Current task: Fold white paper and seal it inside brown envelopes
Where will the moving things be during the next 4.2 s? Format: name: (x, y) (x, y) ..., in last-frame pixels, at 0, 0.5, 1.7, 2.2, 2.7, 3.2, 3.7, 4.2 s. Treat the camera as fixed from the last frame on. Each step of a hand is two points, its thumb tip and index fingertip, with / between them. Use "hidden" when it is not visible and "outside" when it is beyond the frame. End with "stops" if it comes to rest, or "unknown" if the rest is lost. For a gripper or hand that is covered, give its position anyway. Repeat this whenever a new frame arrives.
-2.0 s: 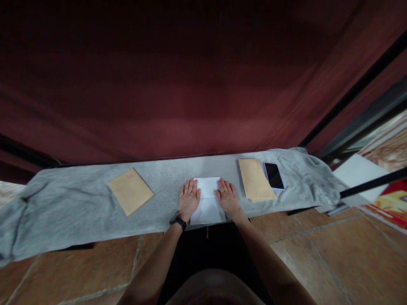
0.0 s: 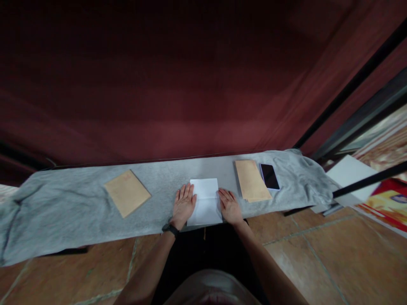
white paper sheet: (204, 202) (205, 202) (204, 192) stops
left hand: (194, 196)/(193, 186) (190, 205)/(190, 195) (191, 200)/(190, 195) (213, 195)/(214, 185) (202, 194)/(197, 183) stops
right hand: (222, 202)/(217, 192) (223, 211)/(214, 199) (219, 196)/(218, 188) (218, 197)/(215, 188) (218, 197)/(215, 189) (203, 194)/(202, 186) (207, 194)/(209, 183) (210, 196)/(214, 185)

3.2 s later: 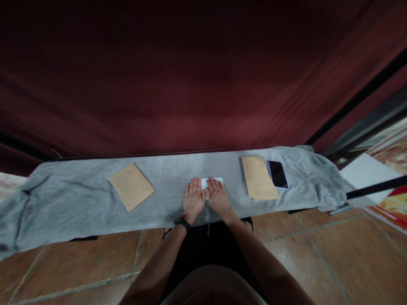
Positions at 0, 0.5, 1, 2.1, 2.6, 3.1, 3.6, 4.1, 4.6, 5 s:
left hand: (203, 191)/(200, 180) (204, 191)/(200, 180) (204, 191)/(200, 180) (214, 195)/(216, 186) (216, 190)/(216, 179) (211, 193)/(207, 180) (208, 196)/(206, 184) (203, 198)/(199, 186) (196, 199)/(195, 187) (193, 200)/(193, 189)
right hand: (207, 190)/(206, 181) (211, 190)/(213, 179) (215, 192)/(219, 181) (219, 193)/(220, 183) (220, 192)/(220, 183) (221, 193)/(220, 183) (221, 194)/(221, 184) (226, 196)/(224, 186) (212, 201)/(211, 190) (216, 204)/(219, 191)

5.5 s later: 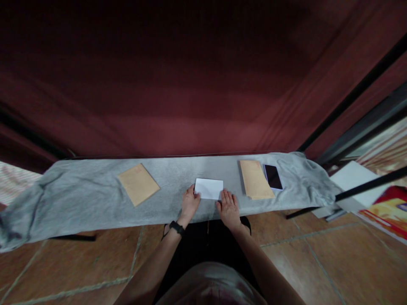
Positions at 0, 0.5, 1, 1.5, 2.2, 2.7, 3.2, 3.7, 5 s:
single brown envelope: (138, 184) (138, 184) (138, 184) (138, 184) (138, 184) (139, 184) (165, 190) (179, 198) (190, 202)
left hand: (198, 194)/(196, 186) (207, 188)/(206, 183) (200, 194)/(192, 182) (213, 196)/(215, 187) (186, 199)/(185, 189) (147, 201)/(150, 197) (181, 206)/(184, 203) (200, 218)/(199, 195) (192, 218)/(194, 190)
right hand: (219, 202)/(222, 192) (216, 195)/(212, 185) (219, 189)/(218, 188) (219, 195)/(217, 188) (219, 196)/(217, 190) (219, 196)/(217, 191) (209, 197)/(207, 192) (203, 204)/(198, 201) unknown

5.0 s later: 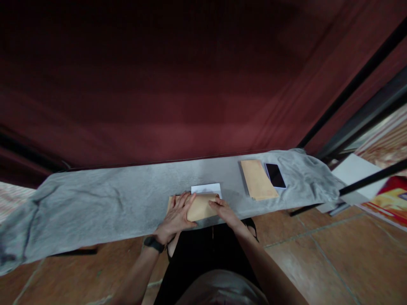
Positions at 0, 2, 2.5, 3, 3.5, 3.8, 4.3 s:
white paper sheet: (207, 191) (212, 195) (217, 190) (214, 194) (213, 195) (209, 198) (210, 199)
single brown envelope: (193, 208) (173, 206) (173, 207) (174, 209) (175, 209) (184, 206) (186, 209)
left hand: (196, 224)/(196, 195) (177, 217)/(170, 195) (178, 217)/(171, 195) (178, 220)/(172, 196) (179, 220)/(173, 195) (185, 219)/(182, 193) (193, 222)/(191, 193)

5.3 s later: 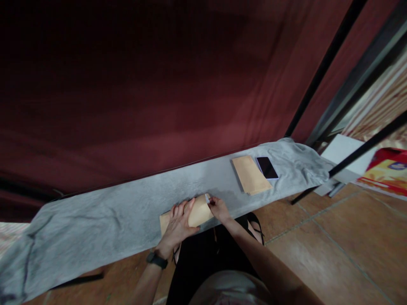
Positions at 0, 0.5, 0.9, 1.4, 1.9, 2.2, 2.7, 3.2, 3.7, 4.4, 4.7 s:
single brown envelope: (186, 216) (190, 206) (192, 195) stops
left hand: (197, 226)/(194, 200) (197, 220)/(191, 197) (198, 208)/(194, 204) (200, 209)/(196, 203) unknown

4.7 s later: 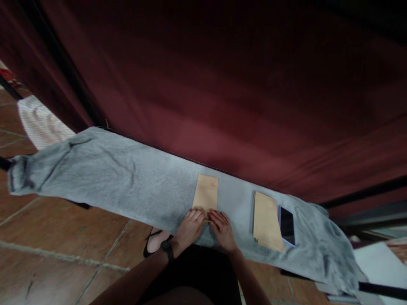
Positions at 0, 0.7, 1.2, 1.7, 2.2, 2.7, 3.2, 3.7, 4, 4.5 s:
left hand: (202, 221)/(206, 221) (202, 221)/(205, 220) (199, 220)/(203, 219) (203, 222)/(211, 214) (216, 203)/(219, 194) (215, 203)/(218, 194) (209, 211)/(212, 200) (204, 237)/(210, 219) (199, 242)/(206, 220) (192, 238)/(199, 218)
right hand: (211, 222)/(207, 214) (211, 224)/(208, 219) (213, 221)/(209, 221) (207, 232)/(205, 220) (205, 230)/(205, 217) (205, 230)/(205, 217) (206, 231)/(208, 217) (207, 233)/(208, 219) (211, 235)/(213, 220) (204, 235)/(206, 221)

